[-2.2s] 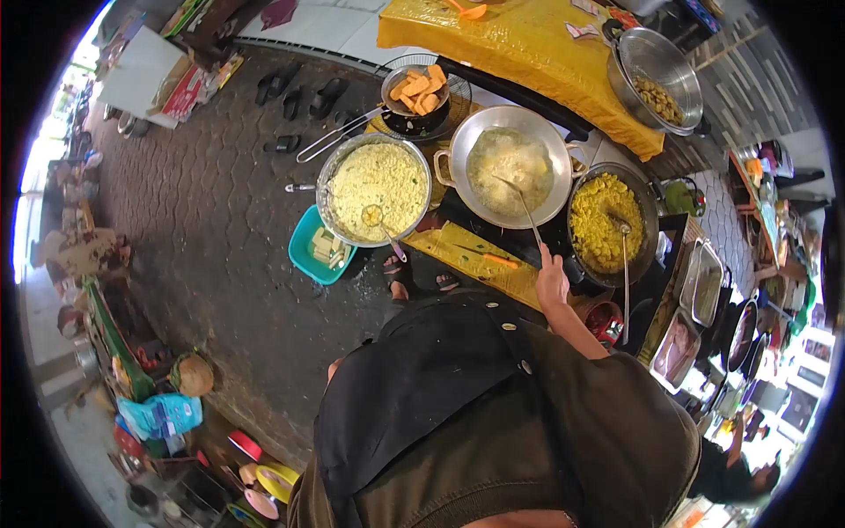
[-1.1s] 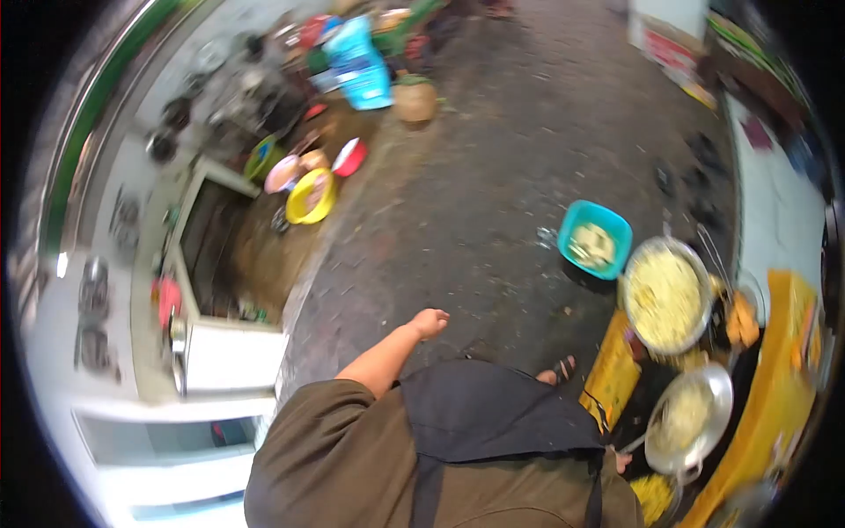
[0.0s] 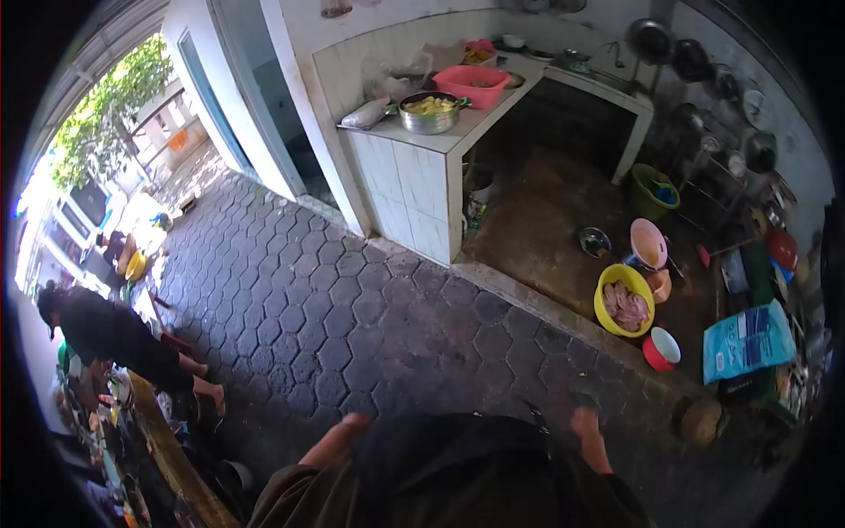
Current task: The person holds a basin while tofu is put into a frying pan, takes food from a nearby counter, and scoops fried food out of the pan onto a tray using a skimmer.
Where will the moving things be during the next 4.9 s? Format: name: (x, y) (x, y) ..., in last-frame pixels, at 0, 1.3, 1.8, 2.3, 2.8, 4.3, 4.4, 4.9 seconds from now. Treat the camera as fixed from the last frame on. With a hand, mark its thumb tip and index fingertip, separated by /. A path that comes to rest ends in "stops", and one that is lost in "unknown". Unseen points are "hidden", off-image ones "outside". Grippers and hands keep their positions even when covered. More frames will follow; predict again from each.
left hand: (370, 422)/(370, 423) (351, 106)/(353, 100) (341, 109)/(343, 106) (318, 81)/(318, 72) (315, 54)/(311, 47) stops
right hand: (573, 419)/(576, 415) (418, 55)/(425, 43) (410, 35)/(411, 38) (403, 49)/(401, 48) (407, 78)/(407, 79) (413, 69)/(417, 69) (414, 68)/(418, 68) (415, 56)/(416, 58)

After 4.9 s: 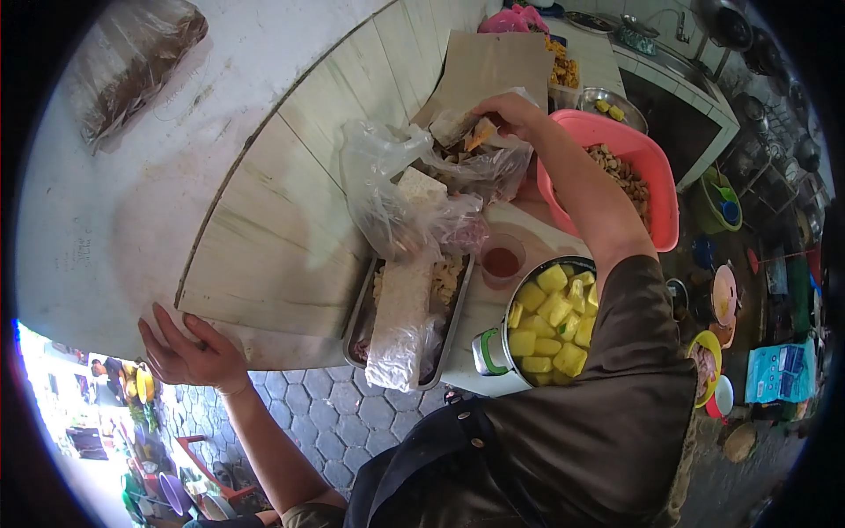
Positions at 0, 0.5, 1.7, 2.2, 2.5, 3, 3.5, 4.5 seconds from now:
clear plastic bag of tan food pieces: (488, 156) (483, 154) (490, 154) (495, 153) (495, 155) (497, 149) (481, 138) (483, 145)
thin tan food pieces: (478, 133) hidden hidden (485, 160) (484, 165) hidden hidden hidden
right hand: (476, 109)/(481, 115) (449, 135)/(451, 144) (489, 163)/(489, 157) (496, 151)/(499, 144) (499, 153)/(499, 146) (487, 158)/(482, 152) (456, 162)/(458, 156) (458, 159)/(457, 148)

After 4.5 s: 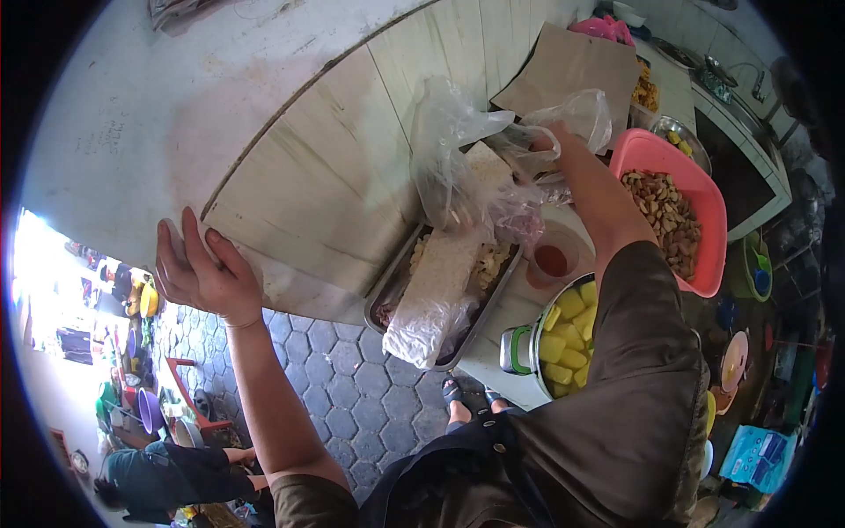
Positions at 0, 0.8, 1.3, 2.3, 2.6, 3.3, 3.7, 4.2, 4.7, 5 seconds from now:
thin tan food pieces: hidden hidden hidden (456, 309) outside outside outside outside outside outside
left hand: (208, 229)/(188, 208) (209, 230)/(189, 207) (206, 233)/(188, 208) (315, 449)/(301, 440) outside outside outside outside outside outside
right hand: (529, 147)/(530, 136) (540, 151)/(542, 146) (540, 146)/(539, 138) (458, 247)/(463, 234) (267, 505)/(262, 500) outside outside outside outside outside

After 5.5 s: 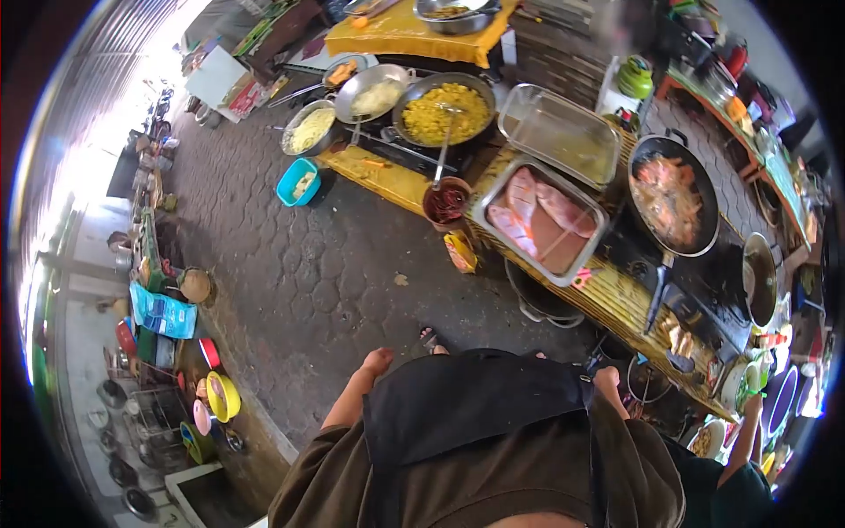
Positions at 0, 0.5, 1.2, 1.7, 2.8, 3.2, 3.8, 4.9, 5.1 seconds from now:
long metal ladle: (357, 129) (357, 129) (353, 120) (347, 98) (350, 102) (350, 106) (344, 97) (327, 93) (323, 93)
wire mesh skimmer: (331, 79) (331, 79) (331, 79) (331, 79) (331, 79) (331, 79) (332, 78) (313, 71) (310, 70)
batch of golden fried slices: (342, 73) (342, 73) (342, 73) (342, 73) (342, 73) (342, 73) (342, 73) (325, 67) (320, 65)
left hand: (393, 358)/(394, 355) (316, 353)/(319, 351) (274, 283)/(277, 285) (259, 233)/(262, 233) (254, 164)/(258, 164) (260, 116)/(260, 109) (288, 109)/(289, 107) (279, 95)/(279, 98) (275, 96)/(275, 98)
right hand: (597, 374)/(594, 373) (431, 251)/(431, 247) (350, 143)/(370, 132) (355, 112)/(361, 115) (351, 110)/(356, 110) (350, 117)/(353, 119) (338, 107)/(348, 110) (317, 112)/(326, 106) (313, 112)/(322, 105)

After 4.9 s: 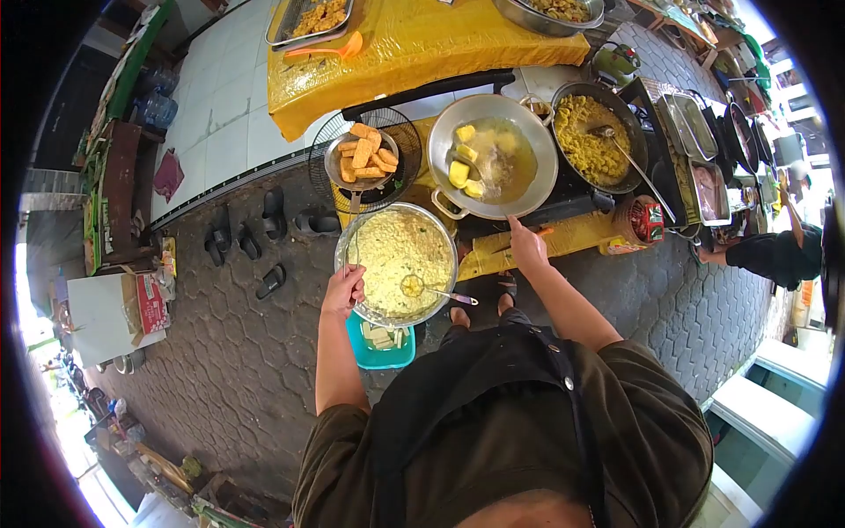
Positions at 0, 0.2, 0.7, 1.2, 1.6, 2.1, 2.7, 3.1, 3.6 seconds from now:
long metal ladle: (503, 195) (503, 202) (493, 210) (490, 201) (497, 199) (519, 167) (524, 172) (525, 171) (543, 163)
wire mesh skimmer: (358, 176) (356, 176) (341, 173) (315, 151) (285, 41) (306, 0) outside outside outside
batch of golden fried slices: (366, 154) (365, 155) (347, 148) (317, 126) (296, 12) outside outside outside hidden
left hand: (363, 269)/(362, 273) (364, 276)/(362, 279) (358, 299)/(358, 302) (339, 290)/(341, 292) (296, 143)/(298, 148) (342, 14)/(343, 13) (347, 17)/(338, 21) (326, 24)/(318, 28) (378, 104)/(375, 112)
right hand: (517, 238)/(514, 219) (517, 243)/(514, 221) (526, 260)/(522, 238) (522, 245)/(521, 230) (531, 239)/(529, 224) (560, 221)/(557, 203) (564, 221)/(560, 207) (564, 223)/(561, 203) (571, 213)/(570, 197)

